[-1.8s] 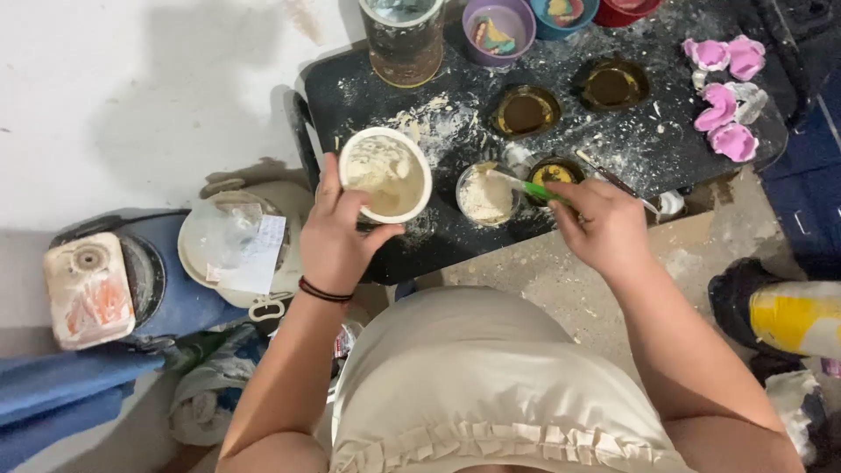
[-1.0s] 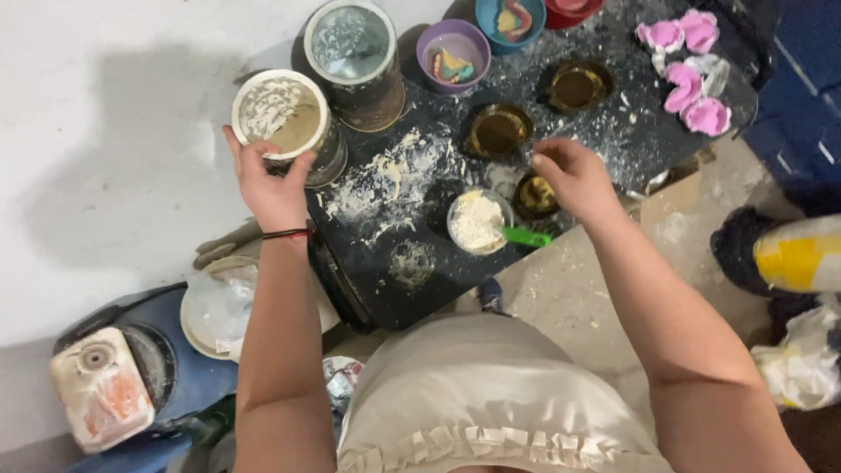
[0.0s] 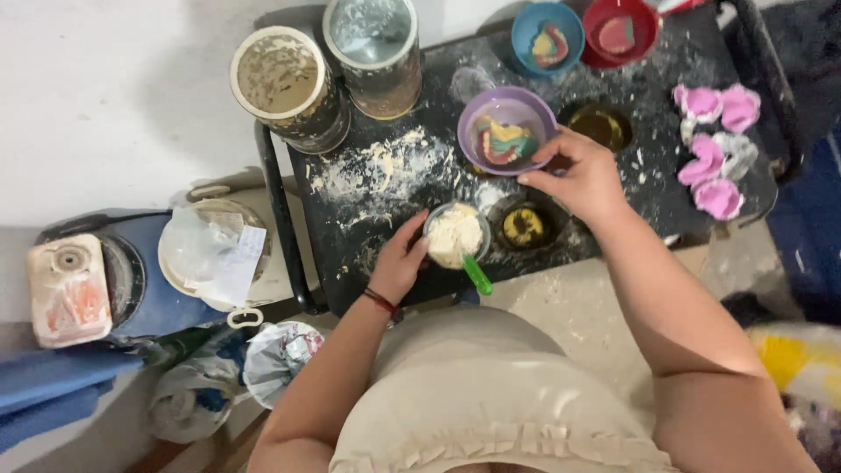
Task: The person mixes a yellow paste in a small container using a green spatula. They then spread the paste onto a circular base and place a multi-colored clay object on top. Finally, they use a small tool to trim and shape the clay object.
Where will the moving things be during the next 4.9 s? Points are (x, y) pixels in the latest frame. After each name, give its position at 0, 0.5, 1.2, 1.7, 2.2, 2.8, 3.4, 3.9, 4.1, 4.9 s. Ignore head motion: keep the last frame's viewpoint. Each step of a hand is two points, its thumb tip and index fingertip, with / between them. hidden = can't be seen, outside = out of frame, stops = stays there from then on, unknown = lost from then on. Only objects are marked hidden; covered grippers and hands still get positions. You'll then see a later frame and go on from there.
green spatula: (473, 269) (473, 269) (473, 269) (473, 269) (473, 269) (473, 269) (477, 240) (465, 239) (476, 228) (480, 239)
purple bowl holding a multi-colored dental model: (507, 130) (510, 214) (507, 217) (503, 210) (478, 79) (470, 70) stops
left hand: (424, 237)/(423, 212) (413, 259)/(412, 228) (417, 273)/(412, 233) (417, 271)/(410, 233) (396, 276)/(386, 241) (407, 267)/(394, 229) (454, 272)/(437, 195) (453, 263)/(440, 202) stops
right hand: (521, 178)/(536, 154) (518, 253)/(537, 240) (519, 254)/(534, 246) (517, 248)/(529, 238) (480, 115)/(499, 114) (501, 211)/(476, 178) (469, 243)/(462, 228) (451, 247)/(446, 240) (459, 234)/(453, 228) (461, 249)/(461, 242)

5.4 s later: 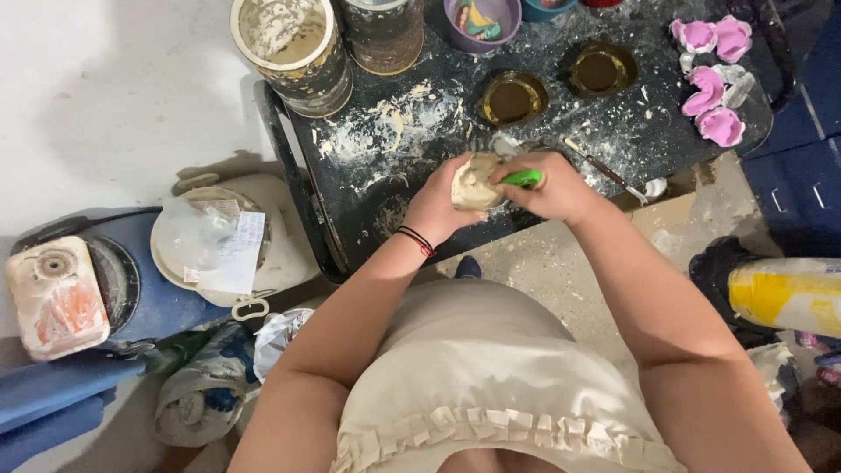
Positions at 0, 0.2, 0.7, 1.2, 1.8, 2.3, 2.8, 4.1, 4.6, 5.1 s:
green spatula: (515, 179) (507, 182) (501, 190) (506, 189) (514, 195) (513, 205) stops
purple bowl holding a multi-colored dental model: (482, 17) (482, 17) (482, 17) (482, 17) (482, 17) (479, 13) (528, 60) (543, 163) (547, 165) (538, 92)
left hand: (486, 214)/(465, 155) (495, 207)/(477, 153) (484, 216)/(464, 144) (485, 215)/(465, 147) (483, 210)/(469, 151) (451, 248)/(425, 189) (448, 251)/(427, 201) (463, 264)/(446, 208) (464, 263)/(447, 207) (457, 258)/(436, 205)
right hand: (495, 192)/(492, 185) (488, 196)/(486, 188) (484, 200)/(476, 194) (491, 203)/(486, 195) (513, 194)/(492, 185) (484, 57)/(494, 38) (535, 112)/(553, 97) (559, 201)/(574, 190) (564, 202)/(578, 189) (546, 129)/(565, 121)

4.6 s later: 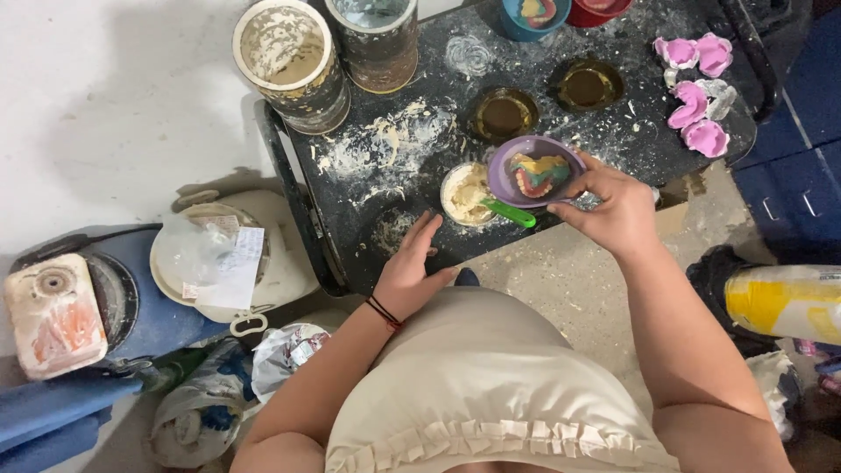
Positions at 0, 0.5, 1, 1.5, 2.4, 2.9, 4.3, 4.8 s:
green spatula: (506, 212) (506, 212) (506, 212) (507, 216) (511, 171) (506, 174) (509, 210) (516, 218)
purple bowl holding a multi-colored dental model: (536, 172) (525, 102) (467, 35) stops
left hand: (457, 269)/(440, 215) (451, 264)/(429, 212) (422, 265)/(392, 219) (481, 228)/(453, 157) (485, 228)/(461, 160) stops
right hand: (554, 208)/(567, 195) (534, 138)/(553, 130) (470, 67)/(488, 65) (505, 230)/(491, 191) (495, 178)/(488, 174) (488, 181)/(482, 176) (492, 216)/(488, 209) (509, 216)/(497, 206)

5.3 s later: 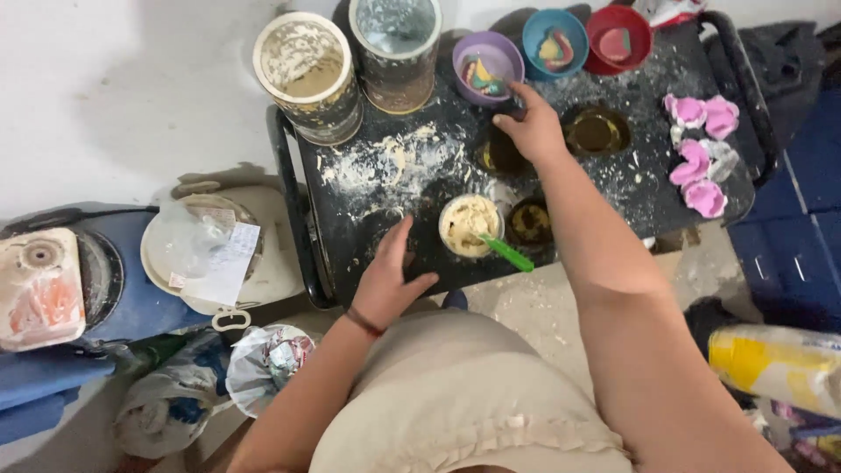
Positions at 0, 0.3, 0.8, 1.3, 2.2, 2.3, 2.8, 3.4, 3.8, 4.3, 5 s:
green spatula: (505, 251) (505, 251) (505, 251) (505, 251) (505, 251) (505, 251) (505, 251) (511, 255) (507, 239) (500, 226) (524, 219)
purple bowl holding a multi-colored dental model: (488, 68) (495, 69) (547, 165) (541, 209) (537, 195) (534, 172) (494, 69) stops
left hand: (438, 274)/(411, 216) (421, 290)/(390, 238) (452, 289)/(432, 235) (456, 301)/(443, 243) (452, 300)/(437, 243) (450, 300)/(436, 243) (421, 299)/(395, 249) (476, 266)/(459, 194) (483, 262)/(469, 192) (484, 260)/(464, 190) (475, 265)/(463, 190)
right hand: (496, 117)/(509, 82) (500, 105)/(513, 101) (551, 207)/(576, 196) (554, 247)/(572, 236) (548, 233)/(572, 221) (543, 212)/(564, 201) (494, 102)/(513, 100) (508, 267)/(499, 230) (493, 241)/(486, 226) (481, 234)/(472, 230) (504, 219)/(513, 206)

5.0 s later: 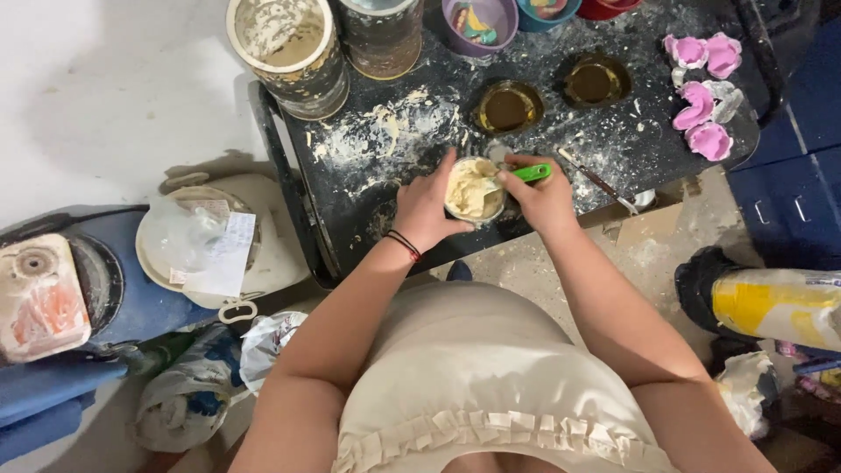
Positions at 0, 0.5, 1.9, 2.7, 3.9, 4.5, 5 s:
green spatula: (519, 176) (508, 164) (478, 168) (540, 155) (550, 177) (549, 150) (540, 180)
small clear mixing cup of yellow paste: (474, 191) (495, 179) (459, 157) (508, 169) (508, 173) (515, 170) (511, 167)
left hand: (472, 229)/(453, 152) (444, 155)/(480, 137) (430, 145)/(437, 127) (473, 151)/(484, 139) (471, 158)/(485, 145) (481, 154)/(493, 144) (479, 145)/(490, 138)
right hand: (498, 178)/(506, 164) (517, 160)/(529, 157) (501, 174)/(520, 174) (551, 151)/(568, 162) (568, 170)/(584, 174) (559, 149)/(578, 147) (560, 166)/(572, 178)

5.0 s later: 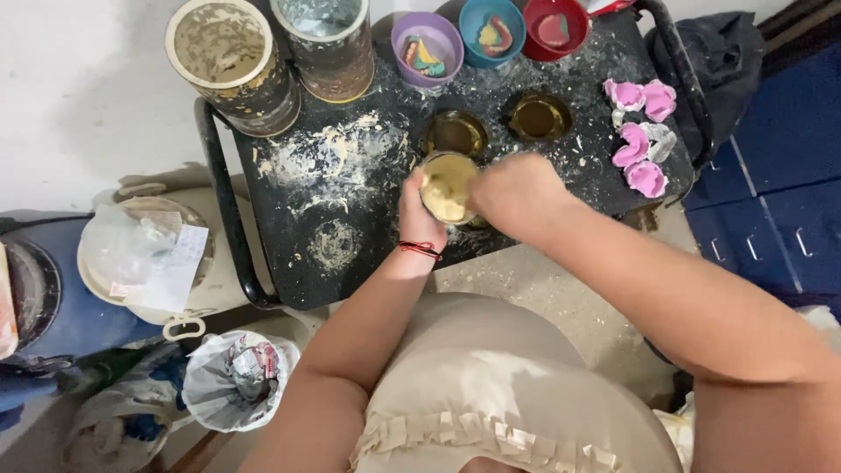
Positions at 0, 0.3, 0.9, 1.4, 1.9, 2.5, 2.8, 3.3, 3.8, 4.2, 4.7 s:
green spatula: (467, 201) (465, 195) (480, 189) (478, 165) (503, 192) (494, 200) (530, 199) (489, 169) (492, 157) (477, 187) (493, 180)
small clear mixing cup of yellow paste: (449, 188) (448, 183) (450, 181) (458, 183) (465, 188) (461, 185) (452, 186) (478, 201) (467, 187) (464, 185) (458, 188)
left hand: (419, 166)/(433, 160) (416, 166)/(429, 156) (415, 163)/(430, 153) (424, 164)/(437, 155) (424, 161)/(442, 154) (426, 160)/(439, 153) (417, 162)/(433, 155) (463, 184)/(464, 156) (446, 163)/(445, 159) (433, 169)/(442, 148) (419, 168)/(433, 157)
right hand: (489, 188)/(499, 201) (495, 187)/(504, 205) (500, 193)/(515, 201) (494, 164)/(512, 162) (536, 203)/(518, 188) (523, 208)/(526, 228) (561, 209)/(562, 228) (529, 154)/(516, 149) (537, 162)/(535, 159) (489, 184)/(506, 192) (522, 185)/(531, 206)

